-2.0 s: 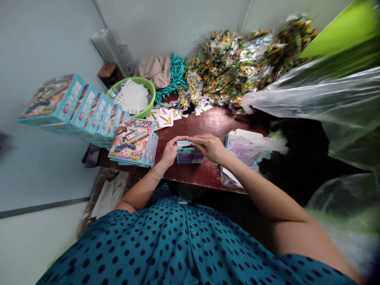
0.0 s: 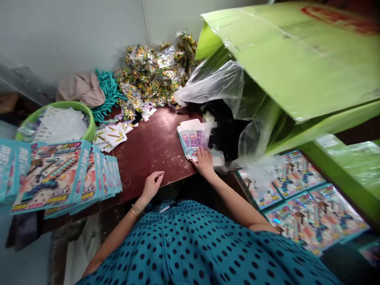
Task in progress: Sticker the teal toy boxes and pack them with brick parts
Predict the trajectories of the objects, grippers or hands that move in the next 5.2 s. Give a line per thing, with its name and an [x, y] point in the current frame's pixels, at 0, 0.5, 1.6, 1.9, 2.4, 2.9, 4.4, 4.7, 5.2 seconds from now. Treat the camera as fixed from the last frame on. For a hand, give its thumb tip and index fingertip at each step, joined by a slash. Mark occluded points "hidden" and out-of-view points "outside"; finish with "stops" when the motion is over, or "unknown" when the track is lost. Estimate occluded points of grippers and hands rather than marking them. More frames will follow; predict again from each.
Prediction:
teal toy box: [195, 141] [178, 147] [149, 162] [151, 180] [154, 192] [154, 190] [149, 164] [149, 164] [140, 157]
small white and purple label: hidden hidden hidden hidden hidden hidden [143, 119] [153, 126] [160, 144]
left hand: [163, 175]/[166, 173] [172, 149]/[175, 147] unknown
right hand: [192, 159]/[198, 149] [178, 167]/[174, 162] [154, 163]/[154, 150] [161, 166]/[158, 161] [151, 168]/[148, 164] [149, 171]/[145, 172] [143, 128]/[142, 124] [152, 138]/[150, 131] [162, 148]/[160, 146]

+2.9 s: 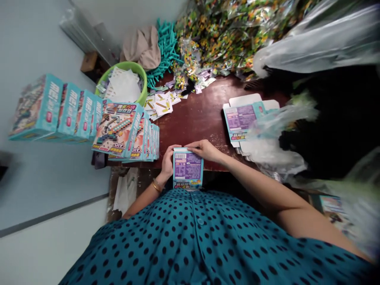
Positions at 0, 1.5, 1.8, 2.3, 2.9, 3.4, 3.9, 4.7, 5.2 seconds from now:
teal toy box: [188, 169] [188, 143] [188, 142] [182, 133] [184, 131] [172, 125] [174, 138] [177, 135] [187, 134]
small white and purple label: hidden [195, 86] [204, 98] [206, 123] [204, 128] hidden hidden hidden hidden
white card with sword picture: hidden hidden hidden hidden hidden [179, 87] [198, 116] hidden hidden
left hand: [175, 149]/[178, 145] [204, 158]/[197, 138] [205, 156]/[203, 143] [177, 132]/[179, 130] [176, 131]/[179, 129] [161, 130]/[166, 127] [161, 139]/[167, 135] [175, 147]/[180, 139] [187, 134]/[188, 128]
right hand: [187, 149]/[183, 148] [192, 98]/[191, 93] [198, 112]/[199, 104] [207, 127]/[205, 125] [206, 135]/[200, 133] [180, 89]/[177, 92] [191, 131]/[193, 120] [190, 138]/[183, 136] [193, 72]/[194, 66]

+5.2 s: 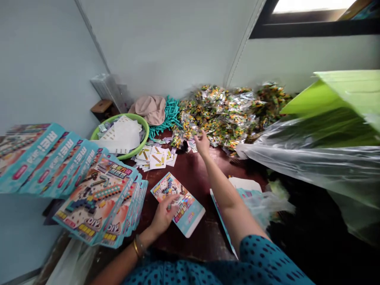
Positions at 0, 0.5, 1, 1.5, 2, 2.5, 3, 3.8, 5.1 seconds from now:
teal toy box: [178, 203] [177, 200] [177, 200] [177, 200] [177, 200] [177, 200] [177, 200] [177, 200] [191, 194]
bag of colorful bricks: [198, 133] [185, 163] [167, 207] [167, 209] [168, 210] [168, 201] [174, 203] [184, 206] [209, 218]
black plastic grid plate: hidden [235, 156] [225, 149] [178, 212] [177, 217] [178, 201] [186, 204] [186, 197] [225, 218]
teal plastic tool: hidden hidden hidden hidden hidden hidden hidden [180, 193] [215, 218]
right hand: [191, 141]/[192, 136] [241, 160]/[236, 155] [221, 160]/[217, 152] [181, 230]/[180, 242] [182, 146]/[179, 145] [172, 127]/[171, 128] [182, 204]/[178, 201] [187, 210]/[180, 202] [224, 241]/[215, 225]

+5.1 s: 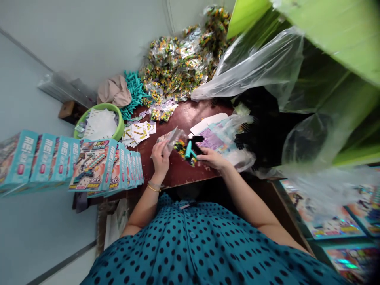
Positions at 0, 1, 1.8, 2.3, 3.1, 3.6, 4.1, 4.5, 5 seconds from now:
teal toy box: [167, 142] [164, 148] [164, 144] [165, 150] [166, 150] [166, 148] [167, 130] [76, 171] [76, 171]
black plastic grid plate: [195, 146] [181, 144] hidden hidden hidden hidden hidden hidden hidden
teal plastic tool: [189, 149] [178, 147] hidden hidden hidden hidden hidden hidden hidden
left hand: [168, 149]/[170, 143] [173, 152]/[175, 145] [152, 141]/[154, 138] [158, 145]/[156, 142] [159, 145]/[162, 139] [165, 153]/[156, 143] [176, 182]/[179, 178] [167, 184]/[170, 179] [187, 170]/[188, 165]
right hand: [196, 158]/[192, 154] [174, 146]/[176, 147] [175, 138]/[173, 128] [171, 142]/[165, 134] [168, 141]/[161, 140] [171, 151]/[166, 137] [177, 116]/[183, 104] [111, 145]/[109, 136] [211, 160]/[211, 152]

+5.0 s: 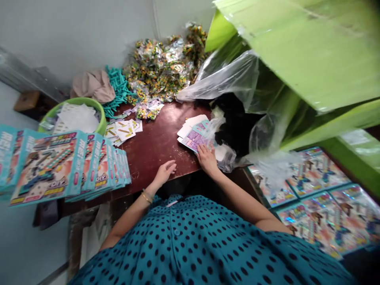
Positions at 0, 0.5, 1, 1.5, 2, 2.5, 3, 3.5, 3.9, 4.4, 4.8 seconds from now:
teal toy box: [195, 135] [156, 158] [159, 182] [163, 189] [164, 186] [165, 188] [165, 151] [160, 161] [154, 163] [144, 151] [139, 152]
white card with sword picture: hidden hidden hidden hidden hidden hidden hidden [138, 127] [149, 137] [166, 177] [141, 152]
left hand: [176, 164]/[176, 161] [152, 155]/[150, 152] [145, 163]/[146, 160] [150, 172]/[152, 167] [147, 174]/[149, 172] [146, 176]/[150, 176] [140, 169]/[135, 158] [177, 169]/[174, 156] [166, 171]/[166, 160] [135, 157]/[139, 150] [132, 157]/[135, 150]
right hand: [196, 154]/[195, 147] [162, 155]/[165, 141] [165, 160]/[165, 165] [152, 166]/[150, 167] [159, 169]/[154, 169] [166, 172]/[162, 171] [159, 167]/[155, 154] [141, 130]/[139, 128] [154, 143]/[152, 136] [173, 179]/[166, 180] [143, 145]/[139, 144]

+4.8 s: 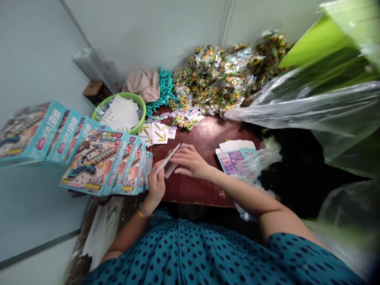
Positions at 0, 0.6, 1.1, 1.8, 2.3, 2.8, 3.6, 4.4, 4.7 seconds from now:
teal toy box: [168, 162] [172, 156] [184, 162] [179, 163] [182, 158] stops
small white and purple label: hidden [190, 157] [199, 178] hidden hidden hidden hidden hidden hidden
black plastic grid strip: hidden hidden hidden [195, 124] [175, 163] [173, 170] [172, 165] hidden hidden
bag of colorful bricks: hidden hidden hidden [201, 127] [187, 157] [180, 162] [176, 155] [202, 168] [228, 167]
teal plastic tool: hidden hidden hidden hidden hidden hidden hidden [190, 169] [217, 167]
left hand: [161, 168]/[166, 160] [161, 162]/[166, 155] [173, 169]/[178, 162] [192, 179]/[191, 167] [175, 147]/[187, 149] [181, 158]/[182, 158] [176, 153]/[175, 153] [201, 165]/[199, 162] [204, 173]/[201, 160]
right hand: [176, 159]/[171, 154] [186, 175]/[185, 160] [205, 186]/[196, 182] [202, 132]/[199, 123] [189, 173]/[183, 165] [183, 123]/[180, 122] [192, 138]/[186, 133] [203, 179]/[204, 166] [227, 173]/[229, 163]

